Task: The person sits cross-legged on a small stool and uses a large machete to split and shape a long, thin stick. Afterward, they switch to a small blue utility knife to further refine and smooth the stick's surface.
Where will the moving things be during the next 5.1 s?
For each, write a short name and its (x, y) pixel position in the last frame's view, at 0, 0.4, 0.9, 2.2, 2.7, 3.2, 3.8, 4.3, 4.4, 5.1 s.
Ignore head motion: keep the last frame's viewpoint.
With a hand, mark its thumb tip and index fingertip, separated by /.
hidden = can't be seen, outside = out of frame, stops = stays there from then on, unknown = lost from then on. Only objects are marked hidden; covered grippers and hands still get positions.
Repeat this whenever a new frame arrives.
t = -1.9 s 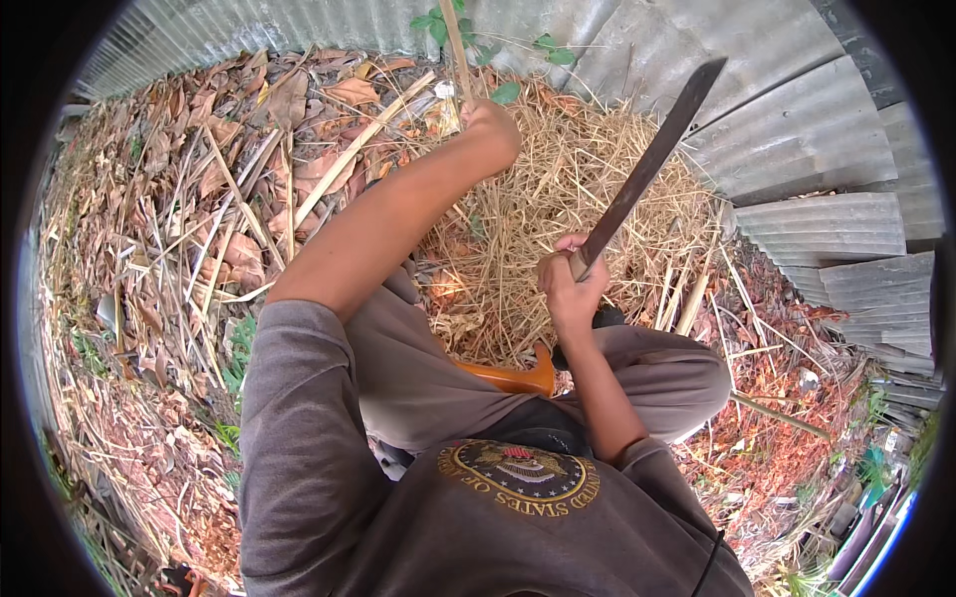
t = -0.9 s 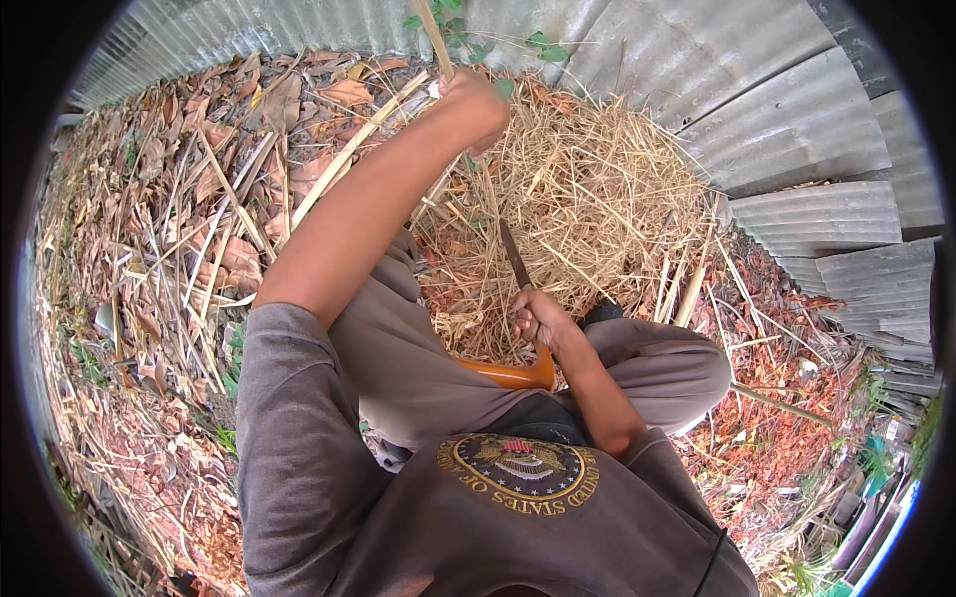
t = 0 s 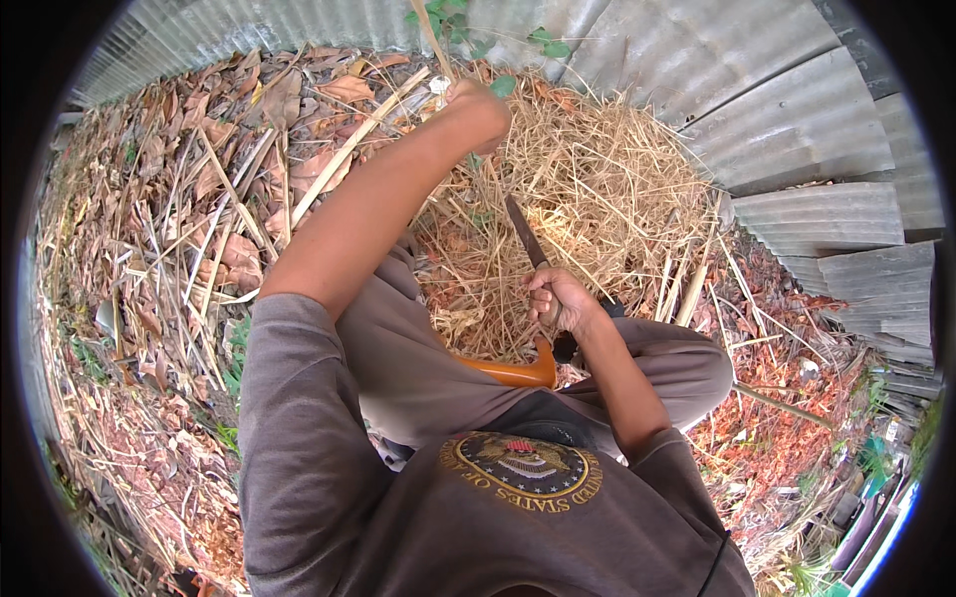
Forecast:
large dark machete: (532, 249) (564, 251) (524, 276) (573, 225) (511, 249) (663, 157) (563, 205) (516, 262) (529, 257) (518, 259)
long thin bamboo stick: (447, 69) (481, 86) (469, 67) (436, 77) (451, 76) (438, 75) (444, 77) (459, 75) (463, 71) (469, 73)
left hand: (469, 143)/(473, 136) (505, 164)/(507, 145) (497, 146)/(499, 129) (464, 154)/(464, 140) (474, 158)/(474, 141) (466, 157)/(465, 142) (470, 159)/(470, 142) (474, 146)/(476, 133) (471, 147)/(473, 134) (477, 141)/(479, 126)
right hand: (532, 284)/(528, 282) (567, 285)/(559, 278) (528, 313)/(527, 317) (541, 289)/(545, 283) (511, 297)/(512, 300) (556, 253)/(564, 239) (551, 268)/(545, 254) (514, 304)/(508, 303) (531, 292)/(525, 284) (524, 292)/(520, 291)

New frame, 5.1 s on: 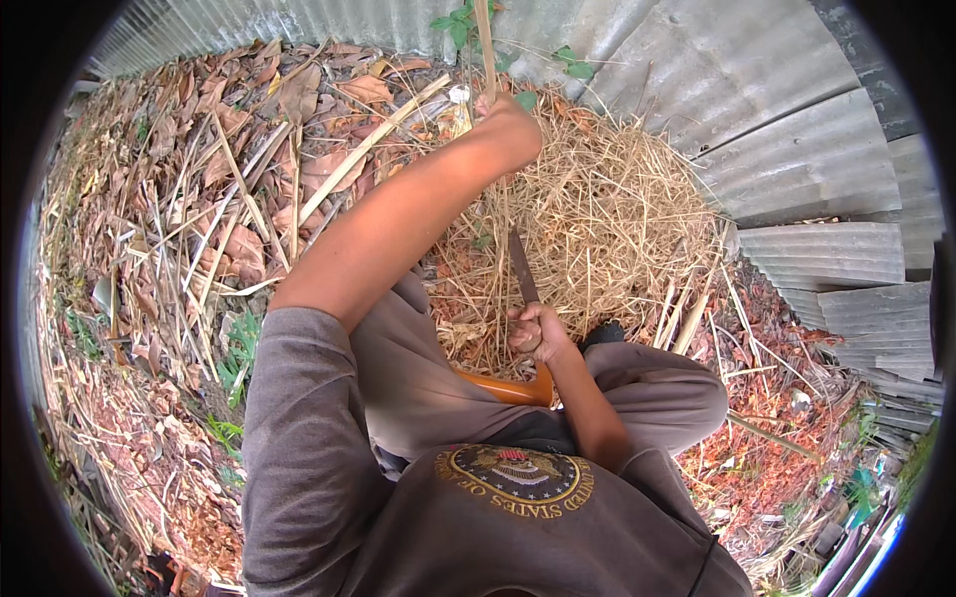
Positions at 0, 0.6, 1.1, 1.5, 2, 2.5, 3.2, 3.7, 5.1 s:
large dark machete: (523, 276) (514, 271) (691, 185) (523, 282) (519, 299) (685, 170) (597, 216) (513, 279) (542, 258)
long thin bamboo stick: (491, 87) (481, 77) (472, 82) (477, 77) (473, 70) (466, 67) (445, 63) (430, 48) (440, 129)
left hand: (494, 156)/(496, 141) (493, 153)/(493, 137) (482, 147)/(479, 139) (485, 132)/(483, 131) (491, 139)/(493, 127) (476, 155)/(475, 129) (470, 140)/(464, 101) (468, 139)/(467, 102) (473, 199)/(470, 182)
right hand: (526, 310)/(522, 308) (511, 314)/(507, 314) (571, 276)/(576, 259) (522, 317)/(518, 315) (515, 318)/(515, 320) (605, 271)/(610, 250) (577, 295)/(571, 279) (514, 324)/(514, 328) (540, 318)/(535, 310)

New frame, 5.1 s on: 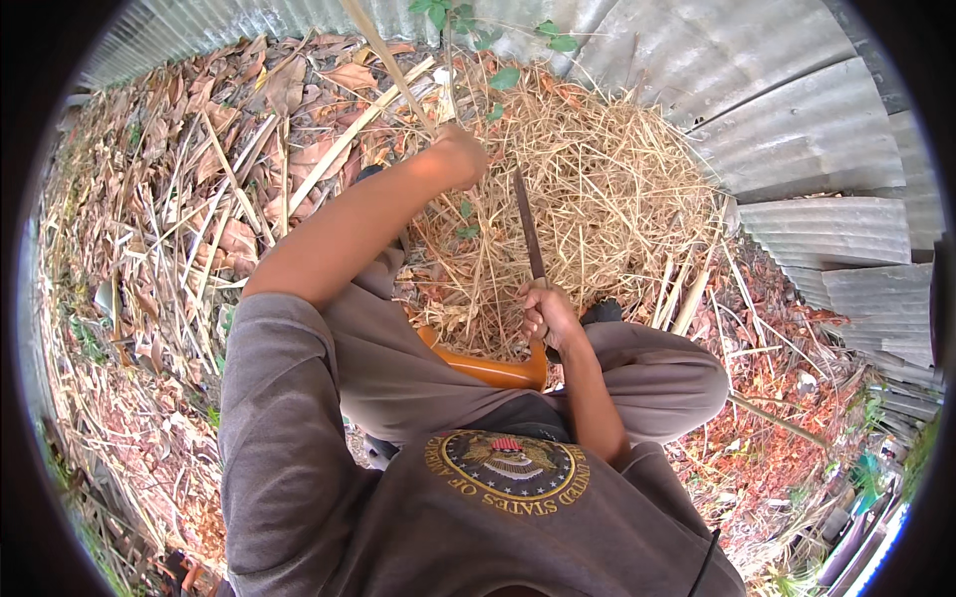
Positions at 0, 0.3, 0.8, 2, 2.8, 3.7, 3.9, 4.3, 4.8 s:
large dark machete: (530, 236) (597, 229) (592, 196) (515, 271) (567, 219) (558, 267) (584, 263) (734, 153) (528, 255)
long thin bamboo stick: (420, 110) (456, 93) (464, 94) (434, 56) (470, 79) (434, 63) (430, 51) (413, 65) (355, 44)
left hand: (456, 178)/(453, 161) (491, 164)/(485, 153) (487, 157)/(491, 153) (471, 122)/(475, 116) (488, 157)/(491, 151) (479, 128)/(474, 119) (487, 110)/(475, 101) (456, 119)/(461, 113) (468, 82)/(442, 76)
right hand: (530, 297)/(525, 289) (569, 299)/(571, 290) (556, 283)/(561, 271) (515, 324)/(517, 330) (558, 293)/(560, 287) (574, 323)/(578, 316) (599, 316)/(607, 298) (670, 277)/(679, 251) (528, 302)/(527, 310)

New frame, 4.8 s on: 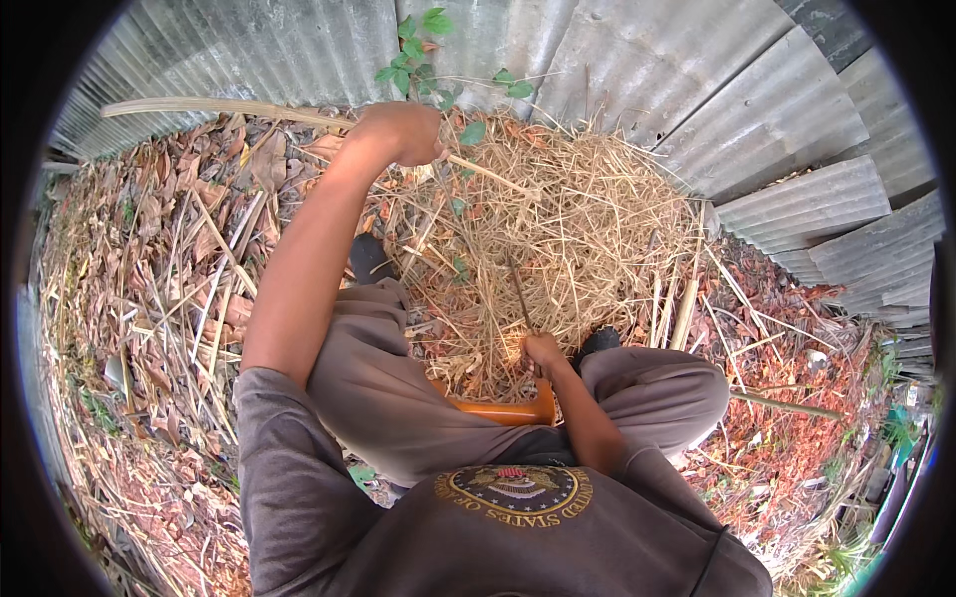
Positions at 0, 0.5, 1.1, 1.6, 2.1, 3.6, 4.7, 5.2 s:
large dark machete: (521, 298) (571, 278) (549, 223) (570, 223) (559, 191) (524, 238) (584, 224) (537, 249)
long thin bamboo stick: (332, 122) (312, 208) (452, 405) (466, 403) (494, 387) (556, 322) (520, 311) (535, 300)
left hand: (440, 148)/(415, 145) (430, 192)/(413, 189) (448, 424)/(448, 422) (451, 436)/(448, 440) (480, 423)/(481, 417) (565, 318)/(561, 338) (530, 300)/(526, 322) (544, 301)/(540, 321)
right hand: (528, 343)/(528, 351) (579, 365)/(593, 350) (613, 300)/(623, 278) (650, 294)/(663, 276) (594, 302)/(598, 284) (612, 293)/(620, 288) (660, 270)/(668, 266) (628, 288)/(635, 281)

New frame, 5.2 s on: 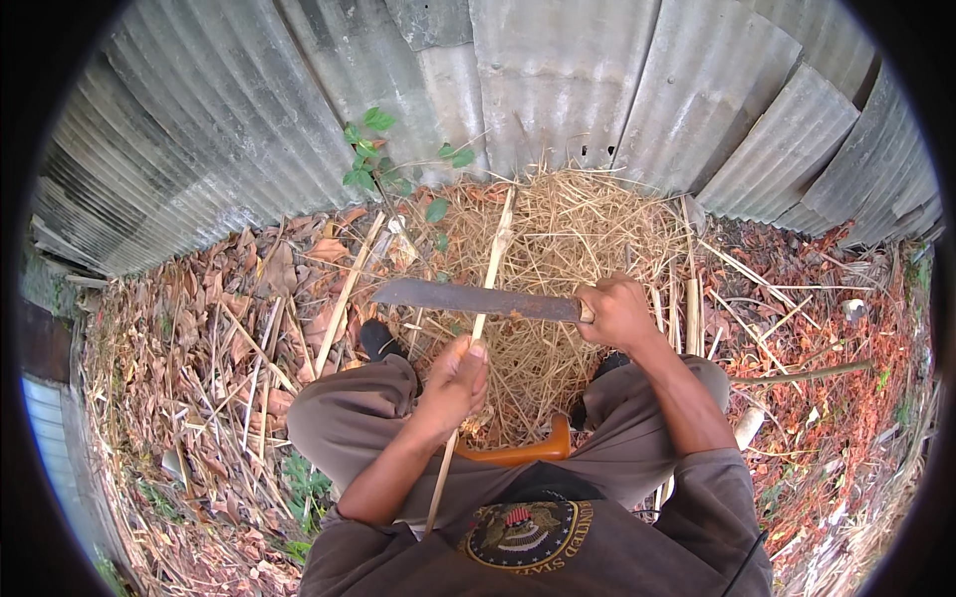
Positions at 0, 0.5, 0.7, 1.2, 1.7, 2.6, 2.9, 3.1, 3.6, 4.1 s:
large dark machete: (485, 301) (512, 254) (508, 255) (525, 247) (524, 243) (586, 173) (605, 158) (697, 190) (563, 187) (473, 316)
long thin bamboo stick: (474, 346) (490, 359) (495, 358) (493, 358) (491, 355) (519, 368) (522, 369) (494, 356) (496, 352) (493, 363)
left hand: (481, 345)/(484, 363) (499, 357)/(499, 374) (503, 358)/(502, 375) (497, 363)/(498, 379) (499, 358)/(499, 373) (526, 384)/(523, 392) (529, 384)/(527, 394) (511, 366)/(511, 381) (502, 365)/(506, 377) (498, 379)/(495, 375)
right hand: (583, 311)/(587, 302) (590, 290)/(596, 292) (589, 291)/(596, 294) (596, 298)/(599, 295) (601, 293)/(605, 289) (582, 259)/(589, 245) (587, 256)/(593, 257) (654, 224)/(656, 230) (595, 272)/(617, 284) (575, 312)/(580, 313)

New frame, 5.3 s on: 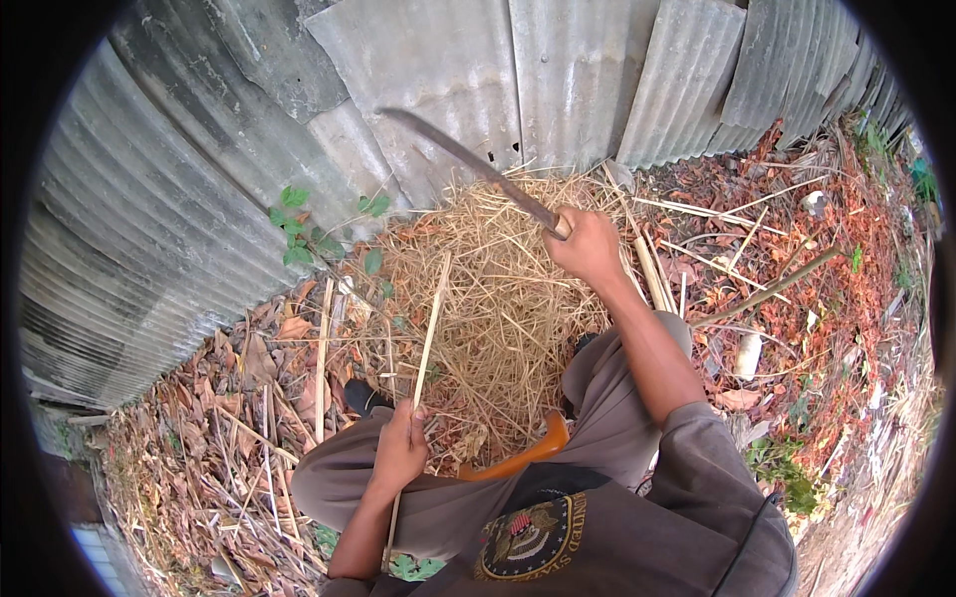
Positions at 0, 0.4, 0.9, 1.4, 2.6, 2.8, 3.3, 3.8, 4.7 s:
large dark machete: (481, 167) (507, 146) (521, 65) (607, 117) (670, 236) (659, 275) (657, 247) (722, 231) (618, 446)
long thin bamboo stick: (417, 400) (369, 350) (563, 139) (381, 141) (692, 211) stops
left hand: (418, 415)/(419, 417) (370, 373)/(370, 358) (586, 185)/(584, 180) (452, 176)/(454, 183) (399, 359)/(391, 333) (343, 383)/(335, 369) (353, 402)/(342, 389) (362, 409)/(355, 390) (350, 417)/(341, 402)
right hand: (553, 231)/(557, 234) (559, 242)/(564, 246) (575, 207)/(582, 213) (597, 198)/(602, 216) (657, 279)/(656, 289) (662, 307)/(662, 318) (673, 254)/(681, 259) (713, 241)/(714, 256) (621, 487)/(634, 475)

